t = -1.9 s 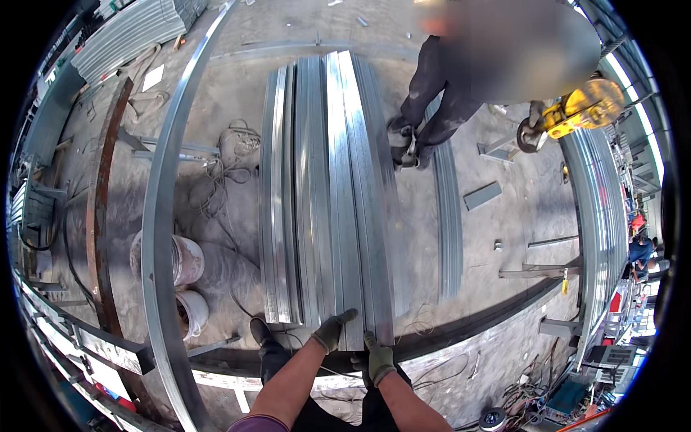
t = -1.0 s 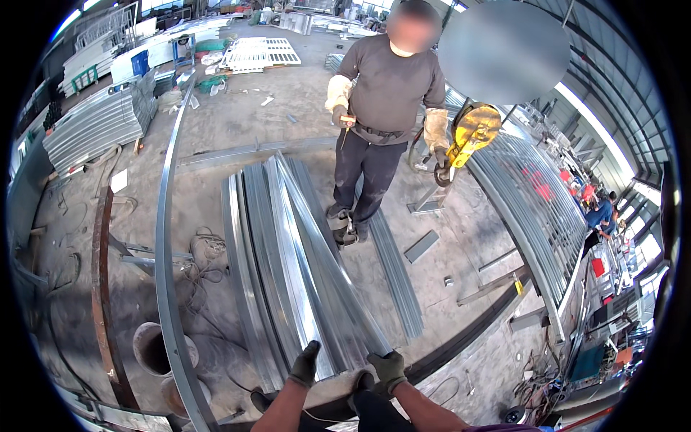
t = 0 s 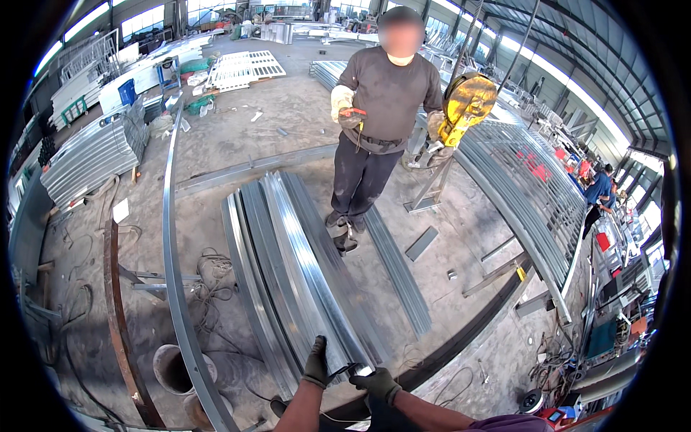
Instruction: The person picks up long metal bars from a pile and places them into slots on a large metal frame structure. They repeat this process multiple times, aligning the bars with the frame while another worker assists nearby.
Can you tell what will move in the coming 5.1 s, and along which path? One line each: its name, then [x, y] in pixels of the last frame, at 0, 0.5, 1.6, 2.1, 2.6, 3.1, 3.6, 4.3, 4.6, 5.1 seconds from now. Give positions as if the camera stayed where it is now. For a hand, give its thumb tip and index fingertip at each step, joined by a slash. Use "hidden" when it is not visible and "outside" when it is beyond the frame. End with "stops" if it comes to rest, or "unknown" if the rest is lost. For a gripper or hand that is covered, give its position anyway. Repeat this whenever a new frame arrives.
bundle of long metal bars: [308, 270] [305, 278] [318, 290] [318, 293] [319, 292] [336, 298] [350, 319] [345, 337] [346, 341] [346, 350]
left hand: [321, 340]/[334, 336] [321, 348]/[338, 344] [359, 376]/[366, 374] [359, 378]/[365, 376] [361, 378]/[368, 378] [390, 380]/[401, 380] [339, 356]/[367, 361] [331, 350]/[349, 350] [332, 355]/[350, 354] [337, 367]/[356, 366]
right hand: [351, 380]/[358, 380] [367, 390]/[367, 380] [345, 358]/[371, 337] [345, 358]/[370, 339] [346, 361]/[368, 342] [374, 369]/[392, 344] [431, 426]/[440, 403] outside outside outside

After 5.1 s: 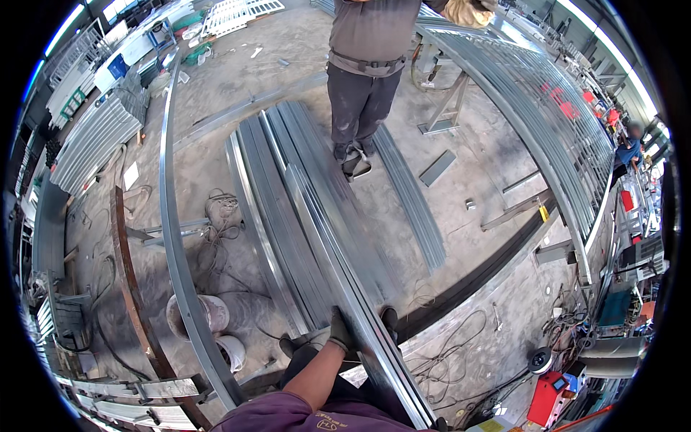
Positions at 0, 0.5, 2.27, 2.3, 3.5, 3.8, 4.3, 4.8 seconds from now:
bundle of long metal bars: [343, 286] [337, 284] [581, 256] [584, 256] [614, 287] [610, 254] [586, 205] [585, 200]
left hand: [334, 305]/[355, 305] [317, 283]/[344, 275] [567, 224]/[581, 223] [569, 224]/[583, 222] [616, 277]/[620, 274] [609, 254]/[613, 252] [580, 224]/[582, 218] [587, 197]/[579, 206]
right hand: outside/[435, 424] [427, 426]/[455, 392] [605, 273]/[612, 259] [607, 273]/[614, 259] [616, 314]/[625, 302] [624, 288]/[626, 279] [614, 263]/[614, 251] [614, 235]/[604, 229]

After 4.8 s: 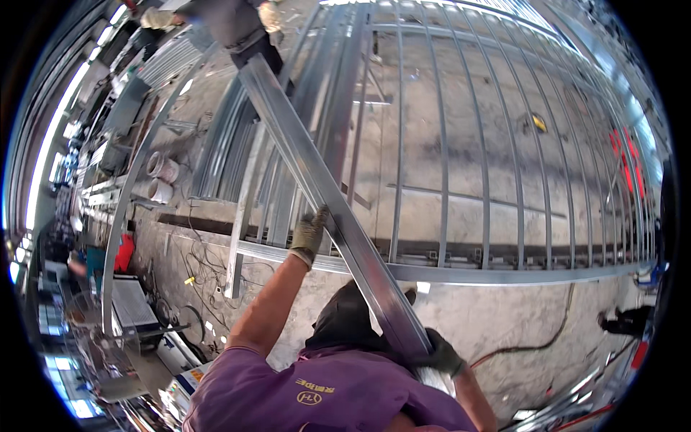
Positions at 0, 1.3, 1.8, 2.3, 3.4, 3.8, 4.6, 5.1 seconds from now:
bundle of long metal bars: [335, 216] [288, 189] [285, 178] [285, 178] [298, 195] [281, 183] [282, 189] [284, 180]
long galvanized metal bar: hidden [311, 174] [374, 137] [384, 129] [376, 158] [370, 116] stops
left hand: [326, 209]/[324, 219] [347, 224]/[349, 227] [386, 147]/[390, 149] [382, 139]/[386, 141] [382, 179]/[367, 172] [303, 243]/[295, 250] [321, 242]/[327, 240] [380, 172]/[386, 175]
right hand: [412, 365]/[419, 334] [410, 374]/[432, 370] [404, 311]/[413, 324] [376, 227]/[393, 246] [367, 344]/[384, 335] [359, 349]/[382, 327] [367, 339]/[388, 339] [409, 370]/[422, 375]

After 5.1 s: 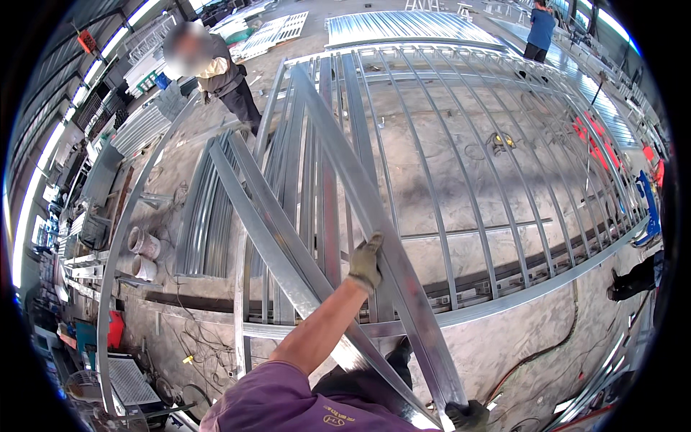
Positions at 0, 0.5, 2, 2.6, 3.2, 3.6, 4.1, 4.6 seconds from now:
bundle of long metal bars: [286, 265] [286, 265] [287, 288] [285, 264] [291, 243] [274, 213] hidden hidden
long galvanized metal bar: [378, 227] [410, 188] [402, 218] [404, 172] stops
long galvanized metal bar: hidden hidden hidden [274, 262] [287, 271] [296, 260] [397, 205] [429, 182]
left hand: [379, 232]/[384, 233] [406, 197]/[405, 190] [412, 242]/[399, 232] [321, 323]/[323, 333] [324, 317]/[330, 313] [327, 301]/[330, 294] [400, 223]/[403, 223] [431, 186]/[428, 187]
right hand: [447, 408]/[460, 408] [428, 318]/[432, 327] [413, 406]/[422, 407] [401, 393]/[410, 386] [415, 411]/[429, 409] [433, 401]/[441, 397] [447, 368]/[457, 374] [454, 280]/[458, 295]

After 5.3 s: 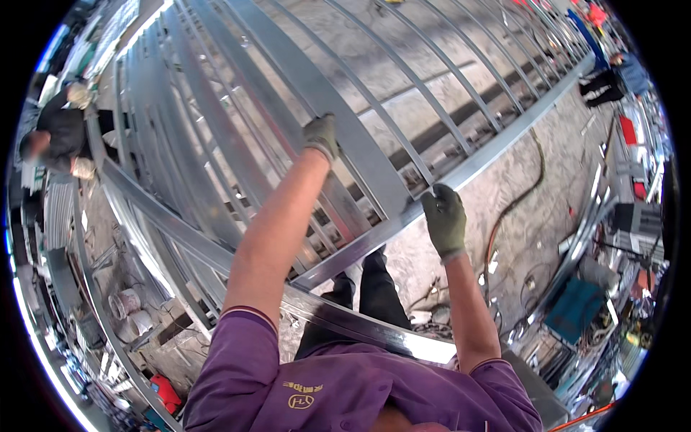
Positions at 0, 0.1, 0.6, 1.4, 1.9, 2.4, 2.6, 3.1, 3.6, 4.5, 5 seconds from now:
long galvanized metal bar: [318, 103] [326, 104] [330, 98] [299, 55] stops
long galvanized metal bar: [216, 257] [216, 257] [226, 261] [220, 232] [240, 248] [285, 220] [311, 201] [367, 103] [366, 50] [357, 71] [345, 92]
left hand: [335, 115]/[338, 119] [334, 119]/[333, 119] [340, 128]/[338, 127] [263, 276]/[275, 275] [265, 263]/[280, 244] [339, 246]/[353, 218] [365, 222]/[373, 204] [397, 132]/[410, 139] [366, 63]/[372, 67] [361, 83]/[355, 103] [360, 90]/[355, 104]
right hand: [428, 201]/[435, 194] [446, 235]/[449, 230] [404, 326]/[408, 317] [410, 308]/[428, 310] [440, 301]/[454, 295] [512, 286]/[516, 277] [520, 295]/[520, 284] [513, 280]/[515, 271] [483, 197]/[494, 206] [427, 145]/[433, 148] [493, 219]/[491, 218]

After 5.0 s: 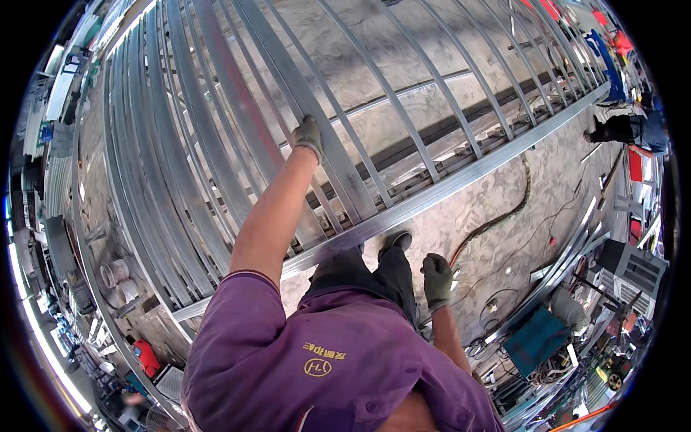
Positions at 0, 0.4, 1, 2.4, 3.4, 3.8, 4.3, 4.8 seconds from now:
long galvanized metal bar: [302, 108] [294, 69] [273, 50] stops
long galvanized metal bar: hidden hidden hidden outside [427, 21] [368, 24] [325, 28] [354, 91]
left hand: [311, 112]/[309, 123] [323, 117]/[299, 118] [328, 137]/[300, 132] [338, 129]/[310, 128] [441, 66]/[441, 83] [401, 75]/[401, 92] [353, 72]/[354, 89] [344, 82]/[349, 102]
right hand: [426, 260]/[427, 257] [414, 238]/[416, 234] [468, 187]/[468, 184] [538, 114]/[551, 112] [475, 161]/[493, 155] [447, 176]/[465, 164] [400, 162]/[416, 155] [461, 197]/[468, 187]

